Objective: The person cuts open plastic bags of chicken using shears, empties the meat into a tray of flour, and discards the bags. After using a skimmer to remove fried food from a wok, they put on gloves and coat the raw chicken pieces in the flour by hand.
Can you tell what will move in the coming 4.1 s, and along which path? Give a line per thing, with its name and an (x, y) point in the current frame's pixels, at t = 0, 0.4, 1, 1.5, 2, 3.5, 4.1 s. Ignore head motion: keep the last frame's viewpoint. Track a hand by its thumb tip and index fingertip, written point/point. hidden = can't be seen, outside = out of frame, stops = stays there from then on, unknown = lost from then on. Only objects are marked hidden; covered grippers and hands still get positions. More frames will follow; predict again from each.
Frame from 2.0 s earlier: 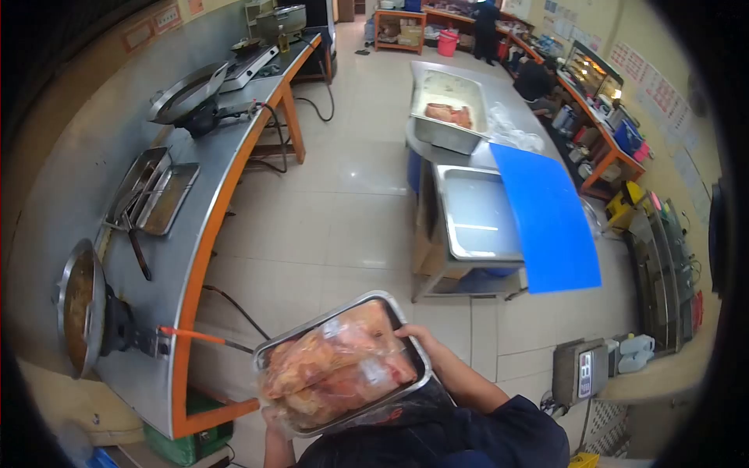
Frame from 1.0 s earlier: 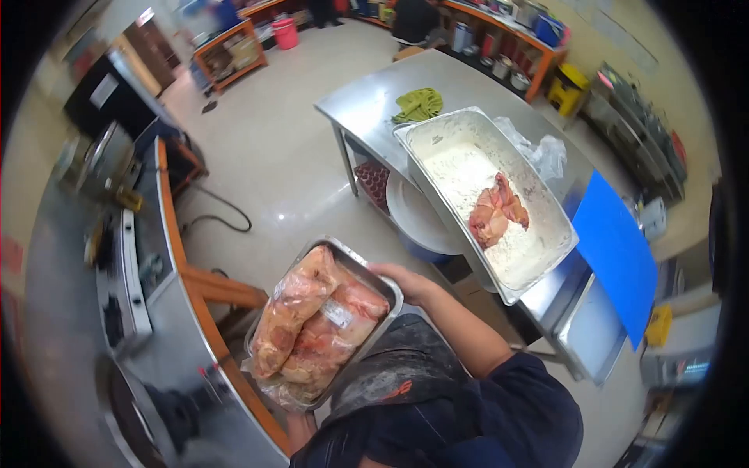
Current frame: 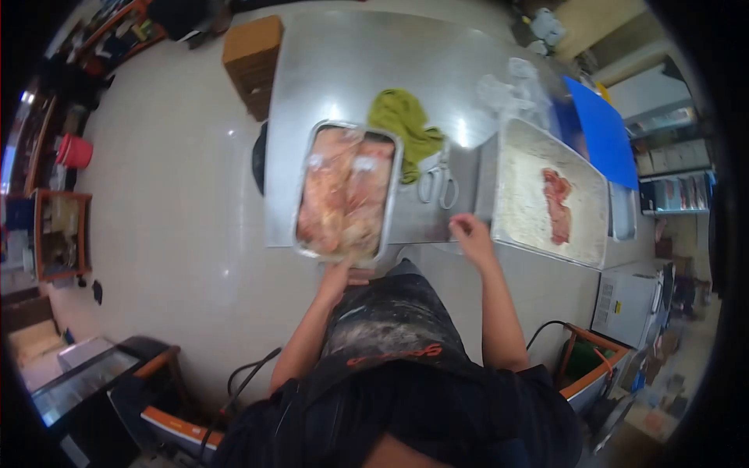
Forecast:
clear plastic chicken bag: (328, 191) (323, 188) (329, 187) (337, 170) (346, 174) (341, 196) (329, 196)
clear plastic chicken bag with blue-dot label: (367, 199) (361, 190) (348, 239) stops
silver kitchen shears: (439, 178) (433, 172) (448, 186) (436, 226) (447, 228) (392, 203) (397, 204)
left hand: (349, 256)/(355, 259) (332, 254)/(313, 252) (315, 235)/(309, 239) (296, 121)/(283, 131) (391, 124)/(388, 126) (391, 154)/(390, 150) (408, 141)/(403, 142)
right hand: (450, 225)/(451, 222) (428, 185)/(443, 186) (440, 207)/(445, 207) (420, 242)/(425, 240) (431, 279)/(464, 243) (385, 232)/(427, 239) (374, 249)/(442, 232)

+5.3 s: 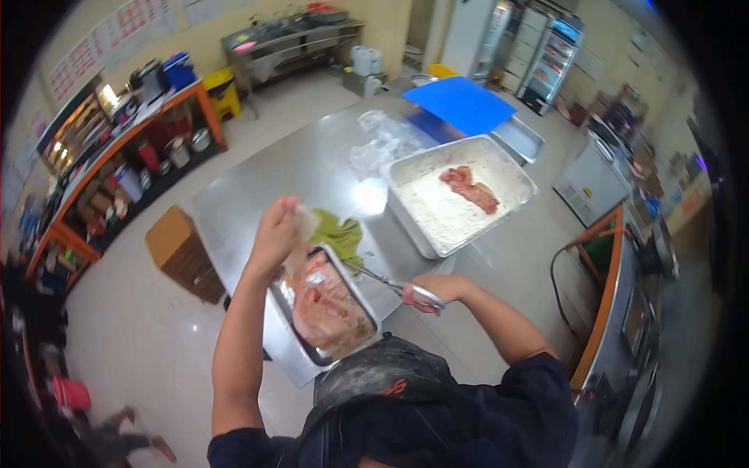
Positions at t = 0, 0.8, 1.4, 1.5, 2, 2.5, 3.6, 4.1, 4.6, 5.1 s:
clear plastic chicken bag: (320, 307) (329, 306) (305, 291) (302, 284) (307, 272) (320, 265) (449, 180) (469, 155) (474, 161) (476, 138)
silver kitchen shears: (398, 287) (389, 267) stops
left hand: (291, 199)/(301, 210) (263, 193)/(276, 202) (260, 312)/(260, 303) (288, 318)/(279, 304) (333, 301)/(319, 272) (324, 297)/(307, 266) (464, 178)/(445, 163) (475, 133)/(454, 122) (484, 138)/(482, 136) (493, 133)/(472, 123)
right hand: (398, 303)/(415, 308) (333, 340)/(338, 291) (315, 275)/(312, 270) (319, 254)/(317, 256) (323, 289)/(318, 251) (328, 283)/(327, 252) (469, 187)/(458, 176) (473, 161)/(459, 151) (482, 160)/(471, 147) (483, 149)/(468, 135)

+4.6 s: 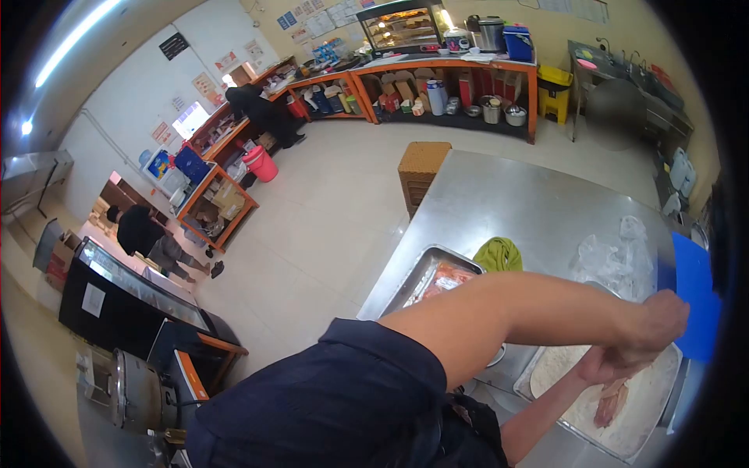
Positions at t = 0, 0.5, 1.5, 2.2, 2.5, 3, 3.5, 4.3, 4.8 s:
clear plastic chicken bag: (632, 351) (635, 317) (612, 331) (620, 353) (616, 371) (630, 384) (648, 369) (674, 342) (527, 234)
left hand: (660, 339)/(662, 334) (666, 343)/(668, 310) (646, 355)/(646, 327) (638, 366)/(652, 345) (639, 381)/(646, 343) (640, 382)/(652, 357) (660, 349)/(645, 336) (453, 219)/(459, 219) (405, 258)/(422, 235)
right hand: (639, 359)/(649, 335) (649, 348)/(655, 319) (653, 357)/(652, 320) (646, 364)/(649, 348) (624, 367)/(635, 355) (637, 375)/(636, 358) (636, 363)/(642, 366) unknown

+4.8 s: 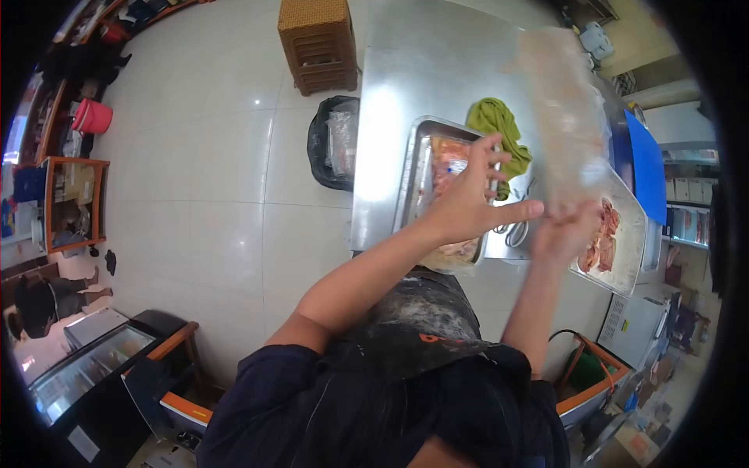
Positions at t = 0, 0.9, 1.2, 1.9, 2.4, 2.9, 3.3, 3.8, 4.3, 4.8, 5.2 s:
clear plastic chicken bag: (565, 123) (348, 123) stops
clear plastic chicken bag with blue-dot label: (453, 187) (451, 203) (458, 193) (474, 169) (476, 161) (474, 169) (481, 178) (480, 172) (480, 158) (509, 170) (533, 165)
silver kitchen shears: (517, 222) (517, 222) (517, 222) (521, 213) (547, 245) (548, 203) (542, 201) (530, 197) (516, 176) (529, 206) (524, 223)
left hand: (523, 205)/(489, 140) (339, 106)/(333, 104) (462, 256)/(475, 229) (530, 152)/(542, 151) (556, 144)/(557, 143) (561, 161)/(561, 157) (558, 156)/(560, 157) (570, 141)/(566, 146) (561, 89)/(567, 94) (609, 114)/(608, 107) (704, 221)/(692, 211)
right hand: (596, 208)/(585, 198) (463, 258)/(472, 280) (475, 255)/(469, 272) (521, 226)/(526, 228) (543, 283)/(564, 258) (547, 246)/(579, 224) (546, 239)/(576, 210) (540, 223)/(566, 208) (534, 230)/(543, 221) (534, 219)/(532, 227) (572, 211)/(524, 177)

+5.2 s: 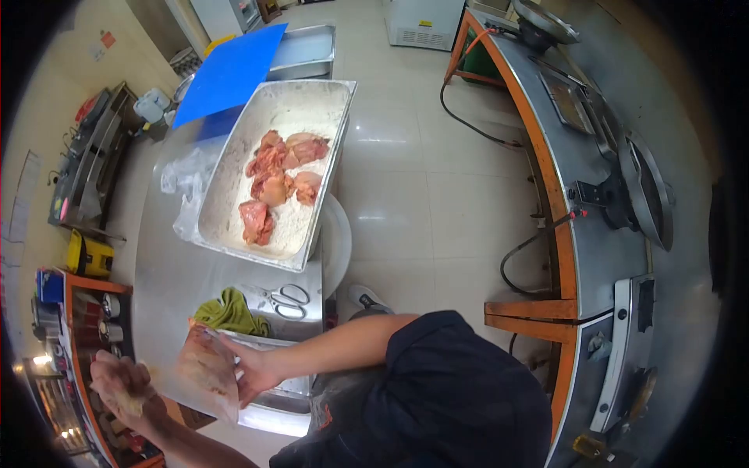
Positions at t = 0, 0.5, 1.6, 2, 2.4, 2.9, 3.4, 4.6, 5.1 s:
clear plastic chicken bag with blue-dot label: (208, 369) (174, 139) (232, 68) (242, 67) (216, 60) (180, 379) (245, 446) hidden hidden
left hand: (105, 374)/(118, 383) (69, 261)/(76, 232) (210, 30)/(217, 35) (217, 29)/(223, 30) (170, 107)/(189, 120) (174, 395)/(163, 373) (244, 452)/(239, 451) (275, 423)/(271, 419) (344, 240)/(340, 239)
right hand: (224, 330)/(219, 379) (187, 141)/(179, 132) (231, 37)/(233, 30) (246, 20)/(246, 19) (220, 29)/(222, 20) (262, 404)/(249, 415) (308, 390)/(284, 388) (499, 329)/(509, 320) (514, 215)/(513, 211)

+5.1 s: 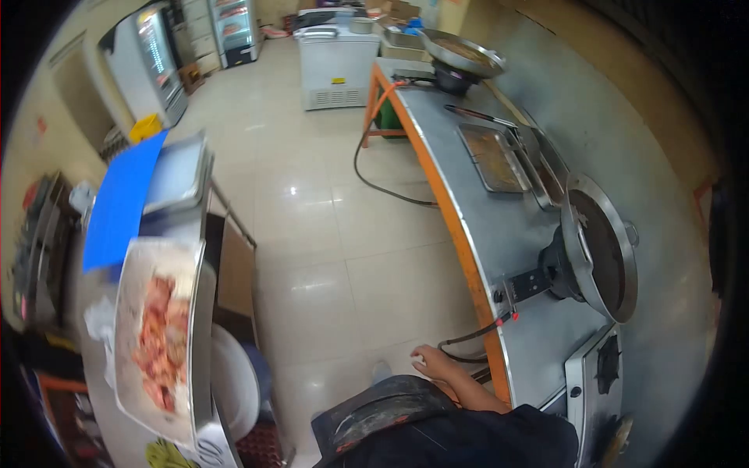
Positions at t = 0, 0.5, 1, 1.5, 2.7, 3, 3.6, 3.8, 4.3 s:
long-handled mesh skimmer: (515, 150) (515, 150) (519, 142) (532, 133) (465, 54) (457, 52) (451, 48) (451, 47) (462, 42)
left hand: (246, 392)/(245, 387) (254, 269)/(255, 274) (293, 142)/(292, 148) (317, 115)/(315, 118) (333, 94)/(332, 99) (330, 99)/(329, 103) (320, 101)/(320, 106) (321, 102)/(321, 107) (326, 96)/(325, 102)
right hand: (413, 363)/(414, 355) (458, 163)/(463, 167) (489, 148)/(494, 152) (491, 133)/(491, 139) (452, 37)/(455, 36) (447, 35)/(450, 34) (443, 32)/(446, 33) (443, 31)/(445, 32) (448, 27)/(450, 26)

